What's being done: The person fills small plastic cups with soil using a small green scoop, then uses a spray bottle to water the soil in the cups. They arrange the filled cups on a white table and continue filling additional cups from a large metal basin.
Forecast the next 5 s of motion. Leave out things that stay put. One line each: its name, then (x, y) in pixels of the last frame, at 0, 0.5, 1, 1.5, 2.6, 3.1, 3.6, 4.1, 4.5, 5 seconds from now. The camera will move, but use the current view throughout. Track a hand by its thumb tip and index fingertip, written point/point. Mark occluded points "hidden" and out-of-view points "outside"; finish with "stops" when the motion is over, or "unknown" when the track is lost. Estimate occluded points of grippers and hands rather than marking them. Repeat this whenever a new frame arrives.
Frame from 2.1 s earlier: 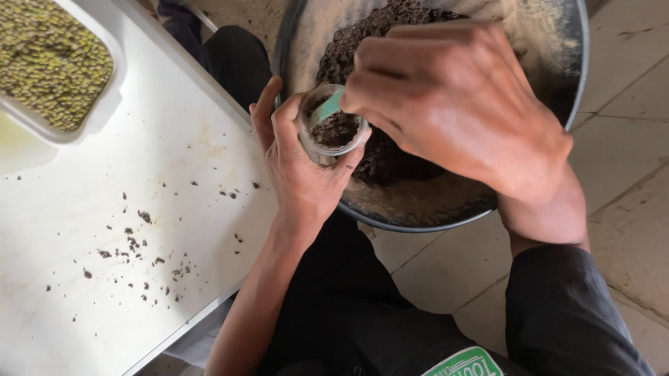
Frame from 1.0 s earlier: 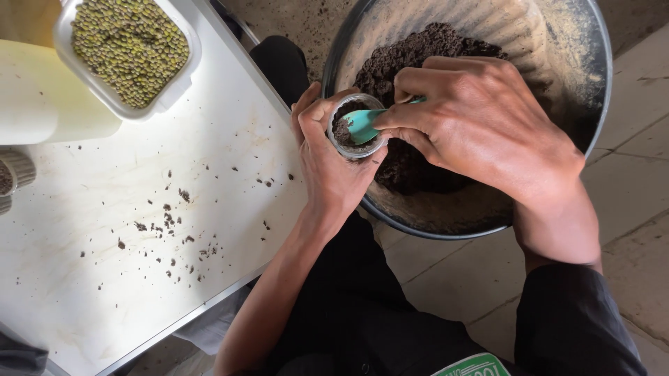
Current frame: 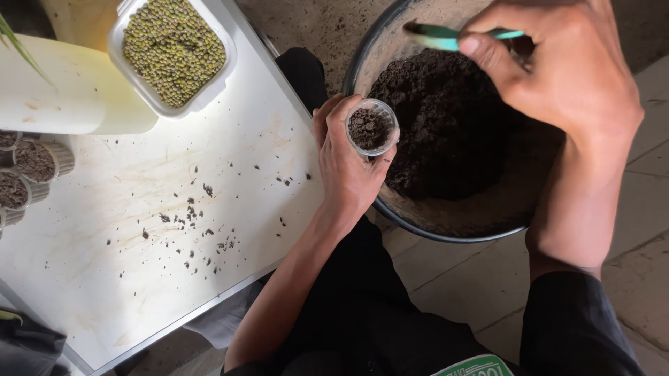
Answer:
small clear plastic cup of soil: (371, 127) (369, 130) (372, 127) (369, 128) (343, 138) (257, 210) (132, 305) (147, 311) (159, 326) (162, 333)
small green scoop: (460, 39) (413, 92) hidden hidden (351, 143) (243, 232) (138, 294) (176, 299) (172, 315) (180, 301)
left hand: (395, 144)/(356, 100) (396, 137)/(356, 102) (394, 133)/(356, 97) (391, 131)/(352, 100) (380, 139)/(324, 106) (294, 212)/(233, 191) (161, 309)/(109, 285) (175, 310)/(123, 304) (186, 337)/(137, 314) (194, 341)/(137, 321)
right hand: (465, 38)/(467, 36) (434, 89)/(441, 100) (387, 98)/(386, 109) (378, 118)/(387, 119) (383, 136)/(361, 137) (256, 223)/(263, 230) (174, 286)/(114, 297) (209, 303)/(179, 302) (208, 316)/(163, 323) (221, 299)/(176, 305)

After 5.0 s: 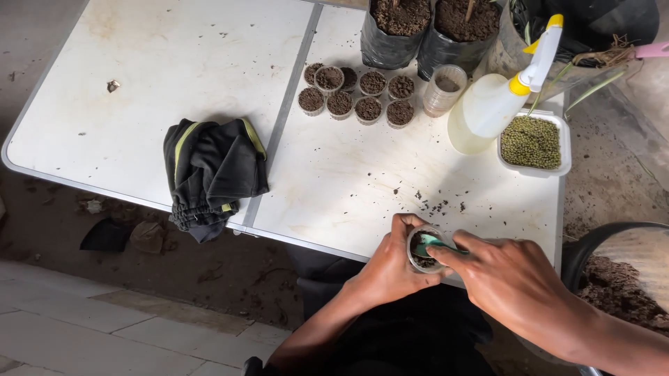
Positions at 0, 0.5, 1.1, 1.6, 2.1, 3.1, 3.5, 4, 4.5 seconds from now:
small clear plastic cup of soil: (428, 250) (421, 246) (419, 242) (422, 241) (411, 238) (417, 232) (409, 232) (415, 230) (426, 242)
small green scoop: (438, 243) (435, 249) (433, 247) (432, 244) (421, 251) (426, 248) (418, 230) (419, 234) (433, 244)
left hand: (447, 272)/(421, 229) (443, 268)/(421, 227) (432, 262)/(416, 226) (434, 263)/(428, 224) (423, 260)/(409, 216) (424, 256)/(413, 201) (428, 250)/(407, 214) (422, 255)/(416, 205) (443, 261)/(423, 222)
right hand: (476, 266)/(434, 243) (478, 267)/(436, 250) (472, 270)/(435, 249) (470, 261)/(437, 247) (462, 253)/(424, 246) (466, 252)/(431, 247) (461, 239)/(421, 229) (451, 251)/(428, 238) (473, 252)/(444, 251)

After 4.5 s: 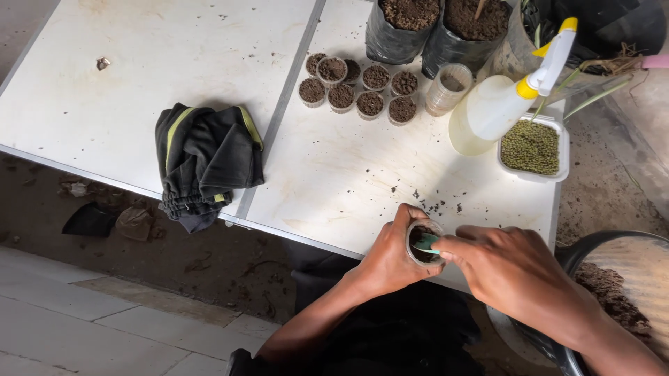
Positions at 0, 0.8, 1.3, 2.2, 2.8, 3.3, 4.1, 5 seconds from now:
small clear plastic cup of soil: (424, 243) (537, 265) (542, 267) (527, 271) (511, 262) (485, 258) (445, 256) (448, 254)
small green scoop: (432, 245) (597, 286) (565, 261) (578, 272) (589, 282) (570, 265) (482, 257) (474, 265)
left hand: (441, 263)/(423, 223) (550, 292)/(548, 246) (559, 294)/(550, 251) (541, 299)/(531, 258) (527, 289)/(516, 248) (506, 284)/(501, 239) (462, 280)/(448, 234) (457, 281)/(458, 230)
right hand: (471, 256)/(442, 253) (604, 281)/(601, 309) (573, 271)/(569, 277) (541, 271)/(537, 270) (601, 286)/(595, 288) (574, 270)/(560, 254) (504, 264)/(493, 257) (488, 285)/(470, 252)

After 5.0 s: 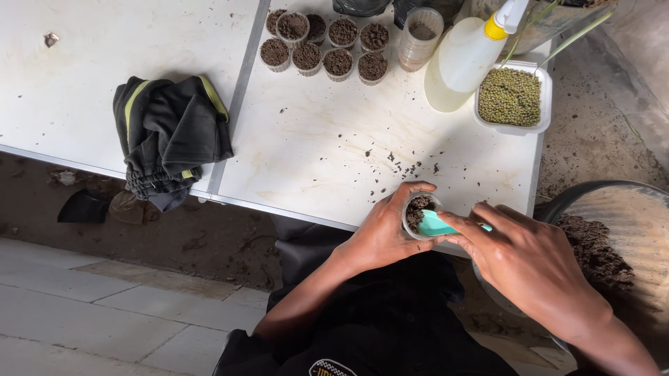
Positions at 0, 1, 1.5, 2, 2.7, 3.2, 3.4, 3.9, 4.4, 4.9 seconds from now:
small clear plastic cup of soil: (421, 215) (435, 222) (436, 222) (437, 223) (440, 222) (443, 222) (445, 222) (443, 224) stops
small green scoop: (447, 225) (455, 233) (453, 233) (453, 232) (464, 228) (456, 240) (463, 226) (458, 227) (456, 236) (451, 221)
left hand: (430, 241)/(432, 190) (451, 246)/(448, 203) (449, 246)/(447, 204) (449, 246)/(449, 205) (457, 248)/(451, 203) (450, 244)/(455, 204) (463, 246)/(453, 199) (457, 244)/(453, 201) (455, 247)/(447, 205) (444, 242)/(445, 199)
right hand: (461, 244)/(442, 212) (468, 250)/(454, 223) (468, 249)/(452, 221) (473, 252)/(452, 223) (487, 246)/(469, 226) (493, 254)/(461, 239) (503, 242)/(467, 222) (493, 258)/(457, 227) (500, 247)/(461, 230) (486, 249)/(449, 219)

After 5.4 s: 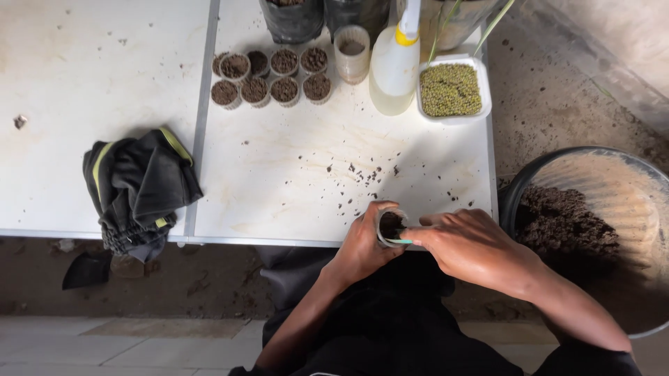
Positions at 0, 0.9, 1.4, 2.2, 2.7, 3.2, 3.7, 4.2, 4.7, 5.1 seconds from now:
small clear plastic cup of soil: (393, 227) (378, 216) (378, 216) (382, 217) (387, 221) (387, 221) (393, 218) (401, 208) (466, 206) (483, 214)
small green scoop: (405, 240) (387, 221) (389, 219) (393, 219) (397, 223) (402, 225) (403, 214) (452, 221) (530, 206) (531, 206)
left hand: (405, 238)/(394, 206) (394, 227)/(378, 198) (395, 226)/(379, 198) (397, 228)/(383, 201) (403, 237)/(387, 202) (401, 235)/(388, 200) (399, 232)/(389, 192) (424, 226)/(402, 188) (484, 225)/(467, 179) (497, 236)/(490, 182)
right hand: (429, 239)/(403, 242) (416, 226)/(393, 231) (414, 229)/(391, 229) (421, 230)/(397, 228) (425, 230)/(404, 233) (427, 228)/(410, 234) (440, 228)/(400, 214) (474, 227)/(458, 221) (543, 213)/(544, 214) (501, 206)/(501, 210)

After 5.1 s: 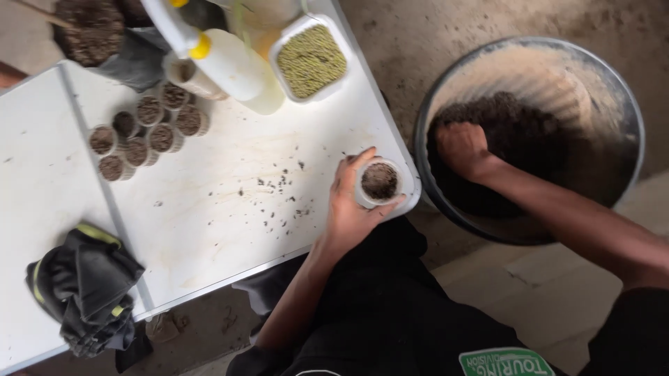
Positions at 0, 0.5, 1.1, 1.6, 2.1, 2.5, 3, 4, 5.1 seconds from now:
small clear plastic cup of soil: (378, 183) (365, 189) (287, 210) (301, 210) (280, 242) (241, 263) (235, 268) (254, 268) (261, 265)
small green scoop: (462, 131) (465, 130) (468, 127) (434, 117) (281, 226) (239, 253) (253, 253) (265, 266) (284, 247)
left hand: (403, 198)/(369, 149) (387, 206)/(357, 158) (319, 230)/(254, 173) (316, 233)/(276, 173) (299, 259)/(254, 198) (262, 281)/(212, 226) (260, 278)/(211, 228) (272, 278)/(243, 237) (285, 275)/(255, 244)
right hand: (444, 139)/(446, 142) (443, 151)/(450, 153) (475, 126)/(468, 128) (434, 119)/(425, 106) (330, 215)/(275, 216) (276, 244)/(233, 250) (274, 260)/(246, 236) (308, 261)/(254, 268) (314, 250)/(274, 249)

